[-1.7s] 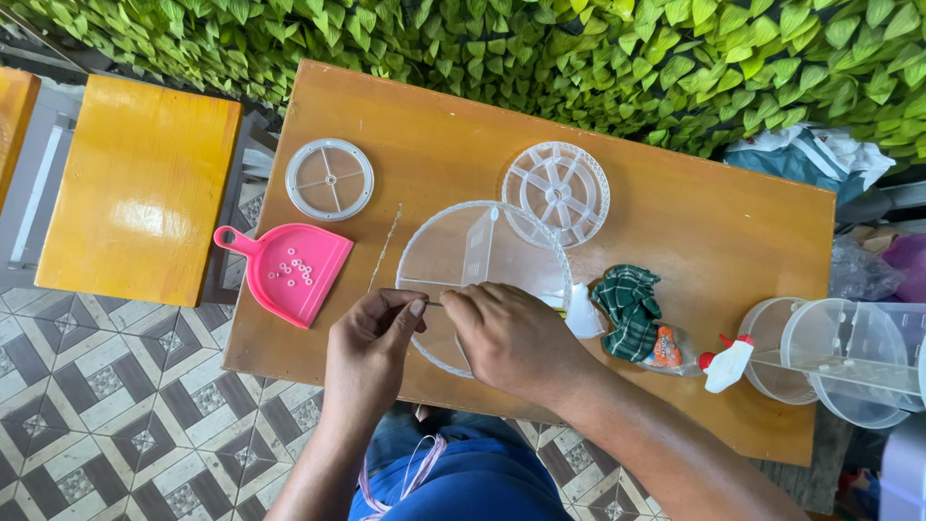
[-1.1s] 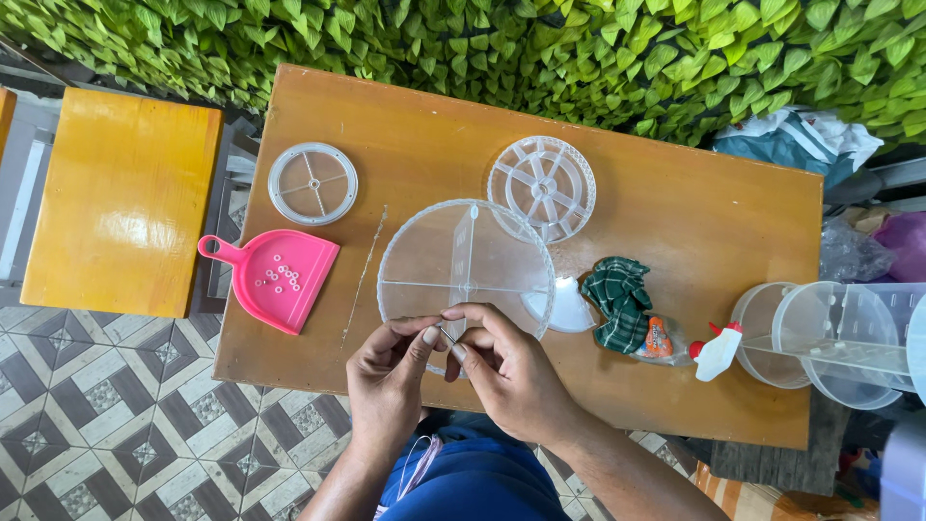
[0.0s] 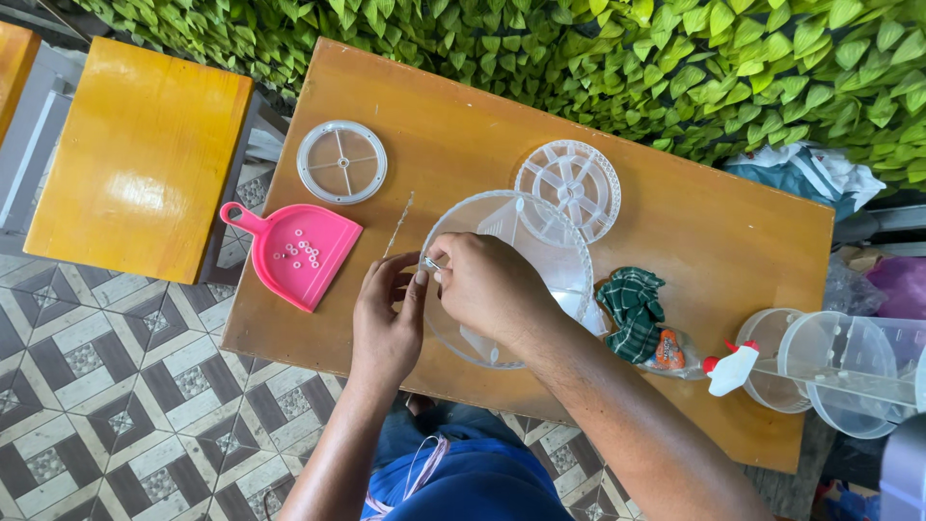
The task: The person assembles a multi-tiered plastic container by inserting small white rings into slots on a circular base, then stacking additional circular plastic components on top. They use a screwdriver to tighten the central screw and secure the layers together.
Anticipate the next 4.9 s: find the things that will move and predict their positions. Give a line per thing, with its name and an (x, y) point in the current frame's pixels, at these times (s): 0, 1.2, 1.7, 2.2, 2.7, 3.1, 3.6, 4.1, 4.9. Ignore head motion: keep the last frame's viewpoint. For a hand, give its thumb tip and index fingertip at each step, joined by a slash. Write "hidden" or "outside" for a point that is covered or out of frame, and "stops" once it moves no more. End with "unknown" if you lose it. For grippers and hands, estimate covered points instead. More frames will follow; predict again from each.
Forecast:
clear round tray with cross dividers: (508, 279) (501, 291) (506, 292) (511, 294) (505, 306) (507, 308) (493, 292) (514, 302) (516, 304)
yellow and black screwdriver: hidden (510, 250) (529, 247) (515, 232) (482, 219) (509, 225) (568, 220) (520, 285) (455, 250)
left hand: (423, 275)/(418, 259) (414, 270)/(418, 253) (422, 271)/(427, 255) (428, 272)/(432, 258) (421, 277)/(431, 257) (432, 274)/(439, 255) (415, 264)/(418, 249) (435, 272)/(439, 254) (434, 278)/(438, 258)
right hand: (443, 273)/(437, 257) (463, 293)/(461, 291) (468, 284)/(468, 280) (474, 284)/(476, 281) (459, 272)/(471, 279) (469, 272)/(480, 272) (470, 269)/(507, 271) (447, 275)/(458, 270) (446, 279)/(468, 280)

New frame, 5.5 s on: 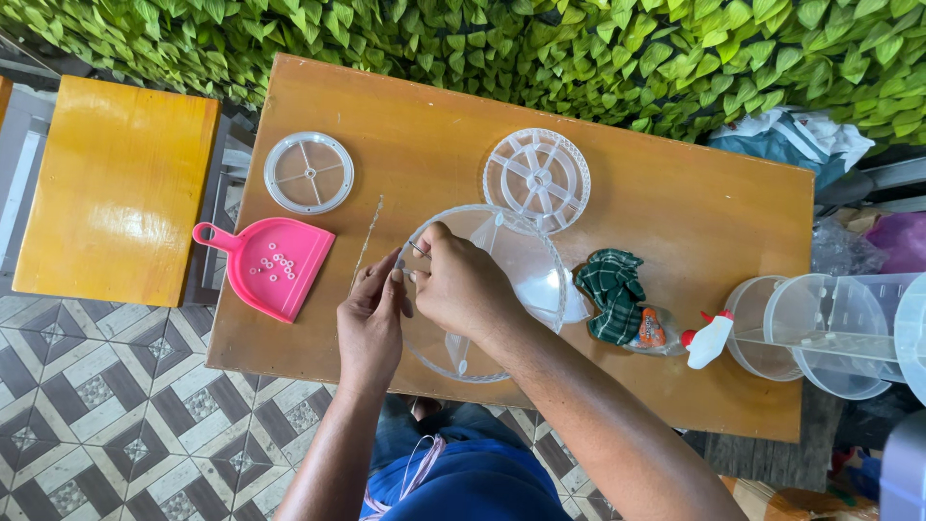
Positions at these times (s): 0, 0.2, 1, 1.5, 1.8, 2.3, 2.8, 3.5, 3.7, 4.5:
yellow and black screwdriver: (418, 250) hidden hidden hidden hidden hidden hidden (601, 336) (612, 340) (578, 294)
small white ring: hidden hidden hidden hidden hidden hidden hidden (487, 292) (503, 292) (560, 292)
left hand: (397, 274)/(402, 254) (390, 280)/(400, 254) (337, 312)/(335, 300) (282, 287)/(273, 275) (283, 279)/(278, 277) (287, 276)/(281, 281) (290, 272)/(279, 271) (475, 303)/(474, 294) (549, 297)/(541, 298) (553, 294)/(545, 295)
right hand: (416, 275)/(426, 248) (457, 291)/(462, 281) (519, 358)/(518, 337) (509, 343)/(513, 327) (510, 347)/(513, 335) (511, 344)/(513, 332) (512, 344)/(513, 332) (597, 351)/(591, 342) (602, 354)/(603, 342) (563, 301)/(559, 294)

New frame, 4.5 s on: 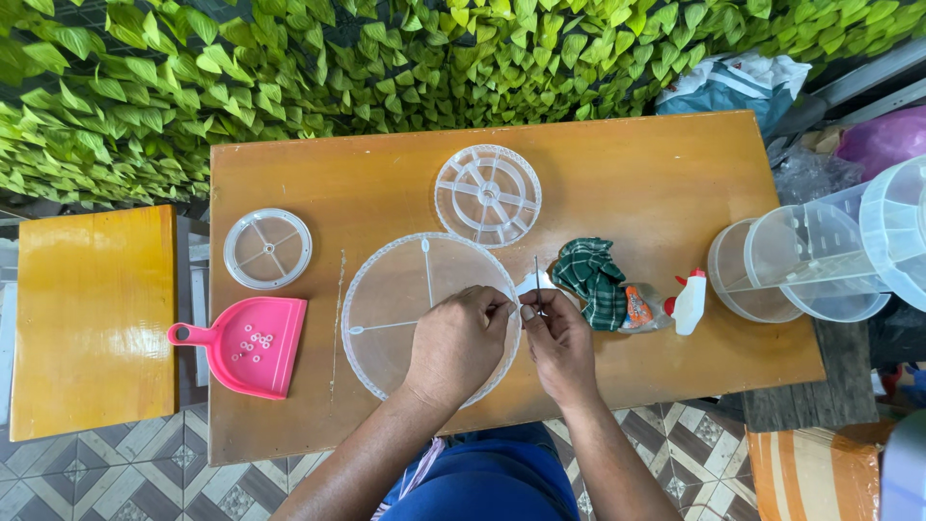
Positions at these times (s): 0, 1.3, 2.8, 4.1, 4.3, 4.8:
yellow and black screwdriver: (540, 300) (544, 293) (586, 331) (613, 344) (610, 327) (591, 287)
left hand: (506, 310)/(502, 312) (508, 321)/(501, 314) (501, 323)/(501, 309) (387, 335)/(353, 298) stops
right hand: (527, 310)/(522, 304) (520, 304)/(520, 308) (597, 359)/(577, 319) (594, 340)/(586, 334) (592, 320)/(580, 321) (528, 300)/(521, 303)

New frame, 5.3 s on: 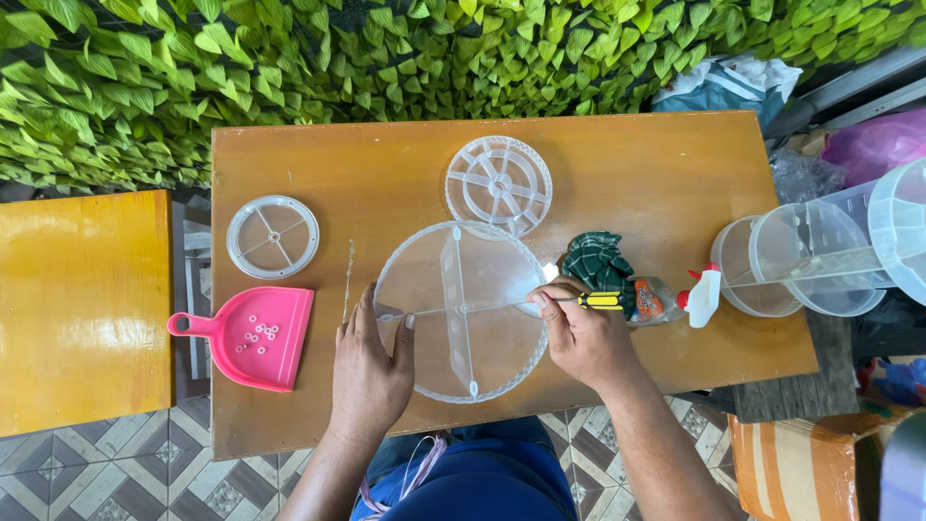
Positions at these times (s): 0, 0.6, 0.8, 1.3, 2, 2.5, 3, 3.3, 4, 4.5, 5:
clear round tray with cross dividers: (462, 310) (459, 311) (460, 310) (464, 308) (459, 306) (463, 339) (453, 308) (442, 292) (441, 278) (439, 280) (438, 285)
yellow and black screwdriver: (586, 300) (556, 334) (554, 347) (579, 384) (591, 292) (566, 283) (580, 304) (545, 322) (512, 312) stops
left hand: (406, 323)/(370, 286) (405, 322)/(366, 287) (406, 322)/(367, 289) (408, 323)/(369, 288) (357, 310)/(360, 293) (372, 328)/(394, 313) (379, 334)/(376, 298) (380, 311)/(380, 300) (388, 288)/(384, 277) (382, 306)/(373, 284) (385, 319)/(371, 296)
right hand: (540, 296)/(536, 298) (531, 312)/(527, 309) (532, 320)/(527, 311) (531, 341)/(522, 330) (558, 285)/(541, 293) (521, 298)/(511, 298) (523, 286)/(517, 289) (511, 284)/(508, 274) (502, 275)/(498, 263) (509, 278)/(510, 270) (516, 282)/(516, 271)

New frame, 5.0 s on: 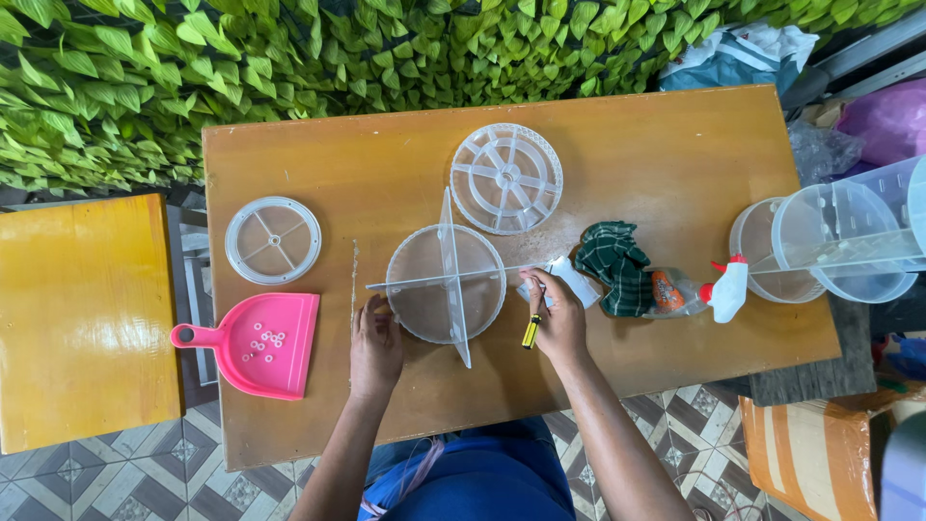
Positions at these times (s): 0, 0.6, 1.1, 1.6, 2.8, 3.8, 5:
yellow and black screwdriver: (534, 321) (543, 370) hidden hidden hidden (617, 360) (617, 360)
clear wedge-shaped shelf: (569, 284) (569, 284) (569, 284) (569, 284) (561, 306) (493, 320) (488, 313)
left hand: (394, 322)/(380, 299) (407, 366)/(396, 337) (410, 371)/(396, 341) (411, 382)/(395, 351) stops
right hand: (529, 282)/(529, 270) (550, 351)/(539, 327) (583, 354)/(574, 324) (605, 340)/(608, 329) (583, 314)/(575, 323) (510, 323)/(507, 329) (499, 316)/(497, 319)

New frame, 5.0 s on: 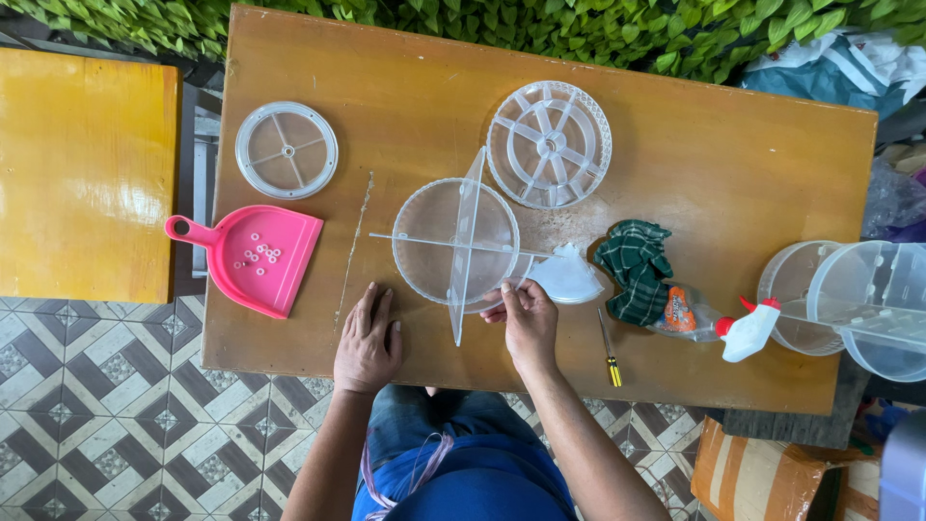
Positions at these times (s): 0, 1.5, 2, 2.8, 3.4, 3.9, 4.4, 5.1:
clear wedge-shaped shelf: (493, 281) (490, 259) stops
left hand: (395, 326)/(386, 291) (314, 280)/(311, 273) (270, 262)/(260, 264) (433, 250)/(432, 241) (449, 254)/(449, 243) (447, 277)/(450, 242) (452, 277)/(451, 245) (291, 261)/(281, 248)
right hand: (504, 285)/(501, 288) (519, 291)/(509, 283) (488, 311)/(492, 300) (509, 274)/(497, 270) (498, 270)/(488, 276) stops

